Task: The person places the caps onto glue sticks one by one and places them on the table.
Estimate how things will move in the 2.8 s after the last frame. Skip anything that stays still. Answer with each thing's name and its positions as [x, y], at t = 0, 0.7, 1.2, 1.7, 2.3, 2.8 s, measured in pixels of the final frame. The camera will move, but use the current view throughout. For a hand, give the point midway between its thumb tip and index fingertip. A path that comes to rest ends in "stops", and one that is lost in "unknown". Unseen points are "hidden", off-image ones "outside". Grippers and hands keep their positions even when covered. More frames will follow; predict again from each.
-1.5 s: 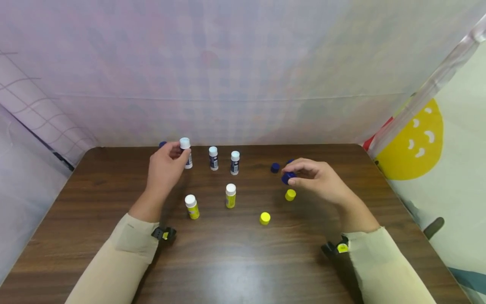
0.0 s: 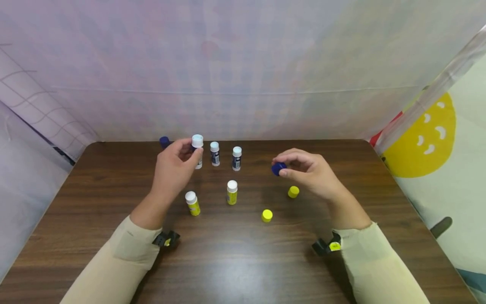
dark blue glue stick: [197, 151] [200, 152] [202, 153] [202, 153] [205, 155] [209, 157]
left hand: [207, 146] [211, 147] [214, 148] [215, 149] [218, 151] [223, 153]

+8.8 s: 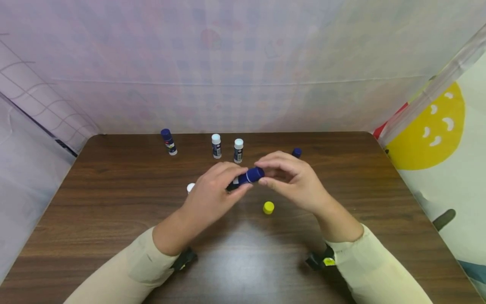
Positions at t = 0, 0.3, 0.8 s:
dark blue glue stick: [239, 181] [237, 179] [231, 170]
dark blue cap: [256, 174] [255, 172] [244, 162]
left hand: [256, 179] [255, 177] [246, 167]
right hand: [265, 174] [268, 172] [274, 168]

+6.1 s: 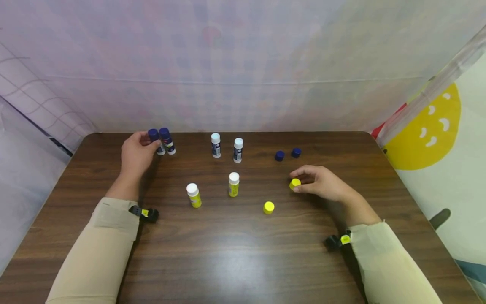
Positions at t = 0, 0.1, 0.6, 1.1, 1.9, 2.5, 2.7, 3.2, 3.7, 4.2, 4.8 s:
yellow cap: [295, 184] [295, 184] [295, 184] [294, 184] [295, 185] [295, 182] [295, 181] [295, 178] [295, 174] [294, 172] [296, 169]
left hand: [164, 138] [164, 139] [165, 138] [165, 139] [158, 138] [153, 138] [157, 138] [168, 141] [184, 147] [197, 161] [206, 180]
right hand: [297, 182] [297, 182] [297, 182] [297, 182] [297, 182] [298, 180] [298, 178] [298, 174] [299, 171] [300, 168] [301, 166]

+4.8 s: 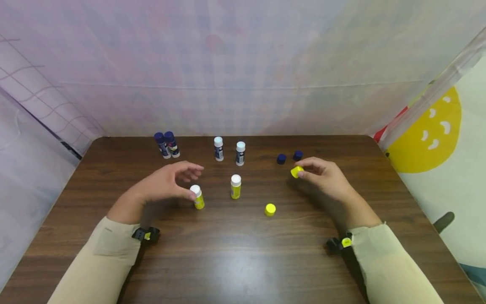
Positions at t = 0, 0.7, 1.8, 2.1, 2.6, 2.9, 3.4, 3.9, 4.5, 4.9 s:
yellow cap: [297, 171] [297, 171] [296, 171] [296, 171] [295, 171] [294, 168] [288, 164] [282, 161] stops
yellow glue stick: [197, 197] [197, 197] [198, 197] [198, 196] [199, 195] [200, 194] [200, 192] [200, 190] [202, 189] [202, 186]
left hand: [209, 181] [211, 194] [209, 199] [210, 198] [211, 197] [212, 195] [212, 192] [213, 190] [214, 189] [214, 186]
right hand: [302, 169] [302, 168] [302, 168] [302, 168] [301, 167] [300, 165] [295, 161] [289, 158] stops

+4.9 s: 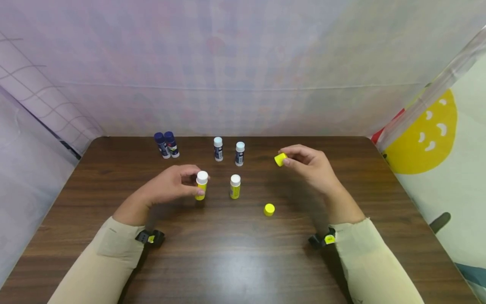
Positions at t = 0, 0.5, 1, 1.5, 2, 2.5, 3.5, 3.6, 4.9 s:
yellow cap: [280, 159] [279, 159] [279, 160] [278, 161] [277, 160] [275, 162] [275, 160] [275, 160] [271, 161]
yellow glue stick: [201, 186] [202, 182] [202, 182] [203, 183] [205, 183] [207, 183] [231, 174] [233, 174] [239, 176]
left hand: [214, 185] [215, 184] [217, 183] [218, 183] [219, 182] [221, 184] [245, 175] [246, 175] [252, 176]
right hand: [288, 157] [287, 158] [286, 158] [285, 158] [285, 158] [282, 160] [283, 159] [283, 159] [278, 161]

